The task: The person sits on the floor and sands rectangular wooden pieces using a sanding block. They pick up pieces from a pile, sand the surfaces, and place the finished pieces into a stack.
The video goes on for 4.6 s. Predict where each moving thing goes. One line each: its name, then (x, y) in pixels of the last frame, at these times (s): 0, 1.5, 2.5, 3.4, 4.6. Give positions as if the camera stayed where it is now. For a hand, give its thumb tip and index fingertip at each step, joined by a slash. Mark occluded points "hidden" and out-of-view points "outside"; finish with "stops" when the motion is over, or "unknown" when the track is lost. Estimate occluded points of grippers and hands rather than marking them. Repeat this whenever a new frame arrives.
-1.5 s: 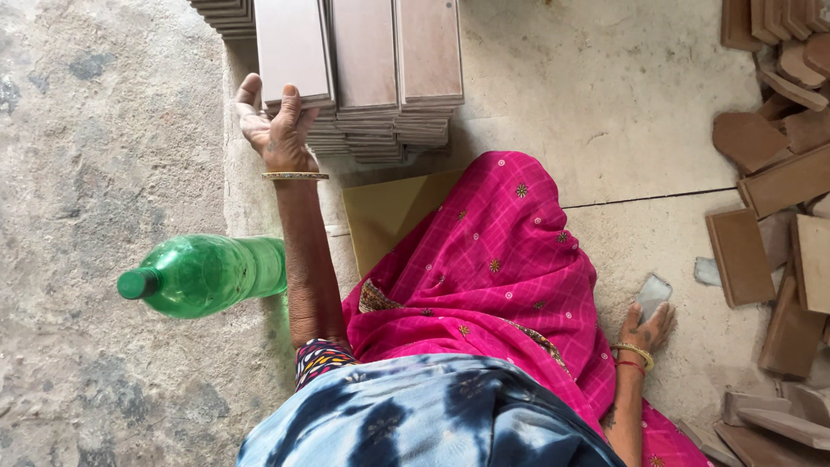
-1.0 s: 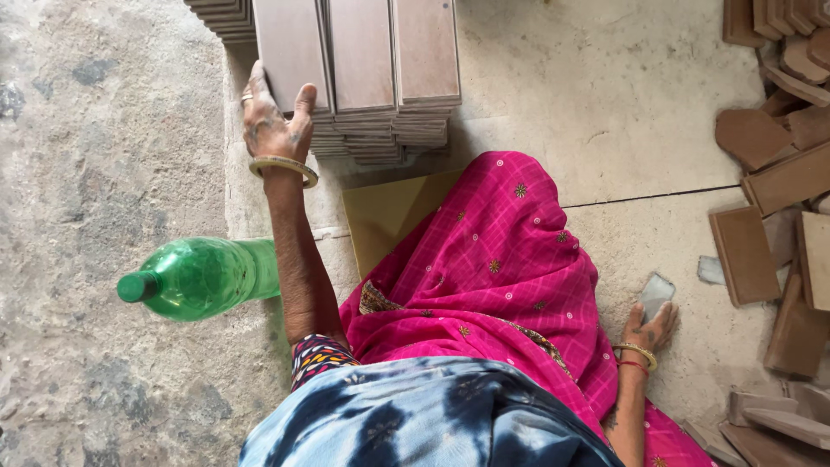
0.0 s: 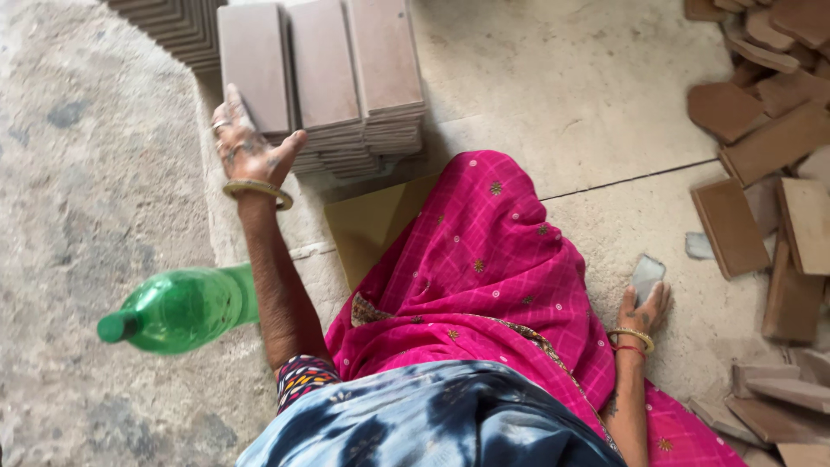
grey-blue sanding block: (646, 280) (619, 275) (585, 264) (600, 270) (612, 310)
brown rectangular piece: (730, 227) (730, 227) (715, 227) (616, 235) (631, 236)
left hand: (304, 139)/(221, 95) (261, 133)/(190, 83) (649, 229)/(705, 219) (574, 247)/(578, 205) (537, 271)/(533, 263)
right hand: (629, 279)/(667, 272) (605, 269)/(646, 264) (565, 269)/(607, 260) (580, 274)/(613, 263) (621, 306)/(629, 304)

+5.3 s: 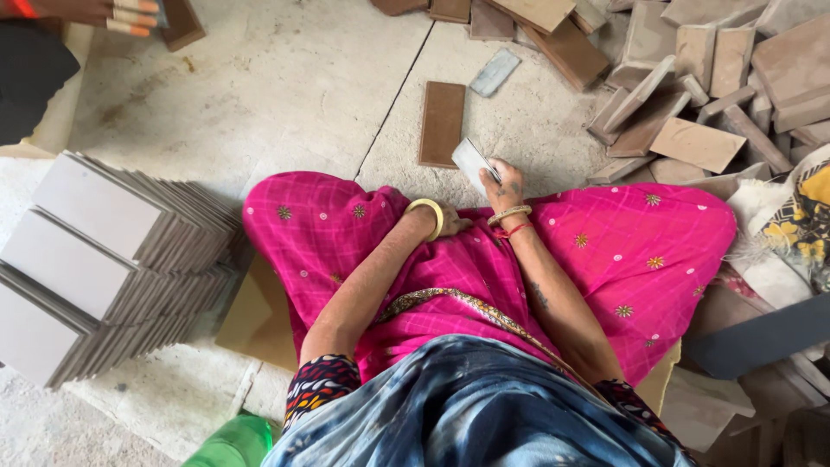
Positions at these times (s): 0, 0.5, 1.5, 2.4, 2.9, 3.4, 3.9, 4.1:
grey-blue sanding block: (475, 166) (448, 175) (469, 177) (476, 161) (466, 186) (470, 180) (473, 168) (474, 140)
brown rectangular piece: (442, 125) (442, 125) (442, 125) (442, 125) (447, 129) (451, 135) (455, 141) (454, 144)
left hand: (468, 225)/(465, 224) (476, 232)/(480, 227) (472, 243)/(460, 237) (427, 198)/(415, 167) (441, 210)/(435, 163) (454, 217)/(439, 172) (448, 211)/(440, 183) (446, 214)/(439, 183)
right hand: (475, 162)/(481, 154) (449, 170)/(452, 158) (475, 173)/(475, 168) (480, 179)/(480, 162) (484, 207)/(462, 170) (482, 202)/(465, 165) (492, 187)/(469, 152) (481, 170)/(467, 133)

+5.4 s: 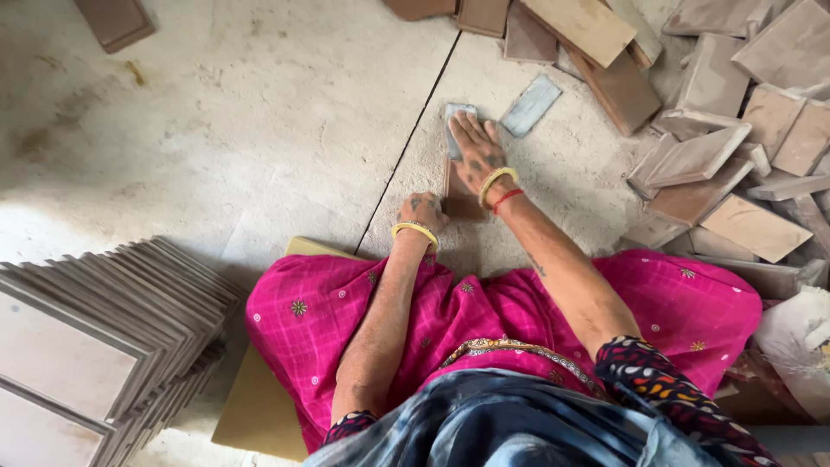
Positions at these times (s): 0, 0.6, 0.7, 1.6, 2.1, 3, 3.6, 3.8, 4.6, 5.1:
grey-blue sanding block: (460, 131) (481, 130) (469, 134) (476, 187) (471, 216) (493, 186) (461, 132) (472, 150) (499, 192) (473, 228)
brown rectangular piece: (467, 169) (468, 170) (467, 170) (468, 168) (472, 165) (489, 152) (474, 167) (483, 160) (484, 159) (474, 168)
left hand: (447, 221)/(433, 207) (449, 222)/(438, 212) (449, 224)/(439, 211) (450, 218)/(442, 201) (410, 180)/(407, 175) (452, 187)/(450, 174) (450, 218)/(439, 201) (465, 215)/(455, 194) (450, 190)/(445, 181) (419, 159)/(416, 151)
right hand: (464, 167)/(453, 128) (465, 157)/(472, 118) (457, 164)/(463, 122) (490, 210)/(472, 171) (487, 242)/(467, 201) (505, 204)/(482, 171) (464, 174)/(454, 131) (472, 167)/(462, 129) (501, 212)/(489, 173) (492, 231)/(463, 209)

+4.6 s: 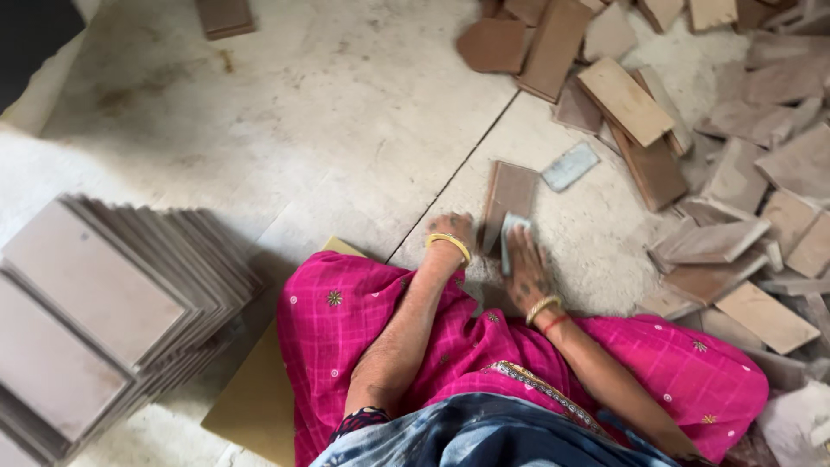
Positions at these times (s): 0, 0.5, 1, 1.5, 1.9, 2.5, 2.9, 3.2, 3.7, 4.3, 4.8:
grey-blue sanding block: (516, 243) (485, 272) (485, 218) (500, 213) (501, 187) (509, 182) (506, 194) (497, 229) (506, 236) (489, 229) (485, 285)
left hand: (469, 232)/(465, 222) (449, 196)/(447, 187) (446, 204)/(443, 194) (455, 240)/(450, 230) (458, 240)/(451, 233) (449, 235)/(442, 235) (444, 234)/(442, 232) (451, 230)/(452, 226) (458, 226)/(460, 218) (452, 205)/(454, 195) (443, 212)/(452, 186)
right hand: (514, 262)/(510, 223) (502, 279)/(478, 251) (479, 246)/(478, 204) (504, 236)/(496, 197) (479, 207)/(497, 176) (486, 208)/(499, 177) (491, 223)/(499, 189) (499, 252)/(495, 215) (510, 261)/(508, 218) (498, 254)/(491, 215) (507, 301)/(477, 276)

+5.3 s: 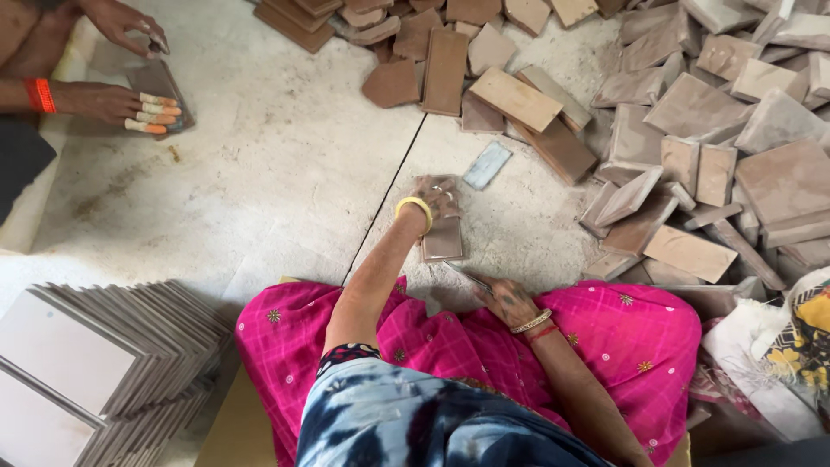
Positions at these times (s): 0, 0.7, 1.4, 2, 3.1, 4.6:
grey-blue sanding block: (469, 278) (474, 268) (441, 253) (456, 222) (455, 260) (445, 209)
brown rectangular piece: (440, 219) (436, 239) (450, 249) (449, 251) (442, 249) (449, 245)
left hand: (423, 237)/(459, 205) (417, 270)/(402, 244) (439, 291)/(427, 264) (436, 286)/(424, 265) (429, 264)/(415, 250) (432, 265)/(431, 248)
right hand: (472, 289)/(469, 272) (482, 280)/(481, 266) (460, 264)/(443, 233) (450, 243)/(453, 215) (472, 288)/(464, 266) (434, 223)/(435, 192)

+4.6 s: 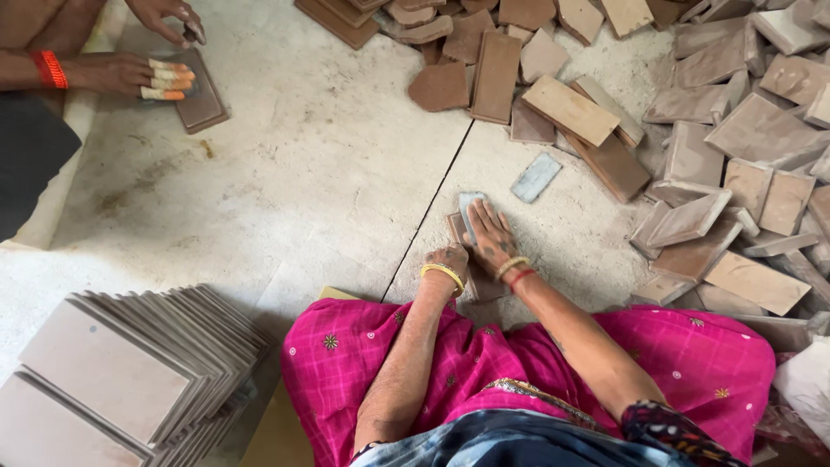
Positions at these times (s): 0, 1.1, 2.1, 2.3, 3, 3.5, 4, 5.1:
grey-blue sanding block: (475, 217) (460, 231) (480, 217) (464, 234) (471, 228) (471, 220) (476, 227) (480, 270)
left hand: (456, 273)/(454, 255) (390, 219)/(382, 200) (407, 232)/(398, 213) (418, 230)/(408, 211) (427, 232)/(417, 212) (433, 240)/(422, 221) (438, 240)/(426, 220) (443, 244)/(432, 227)
right hand: (462, 231)/(465, 199) (458, 255)/(455, 227) (471, 241)/(470, 210) (464, 247)/(464, 218) (465, 247)/(468, 215) (462, 236)/(466, 206) (464, 245)/(474, 214) (492, 288)/(474, 258)

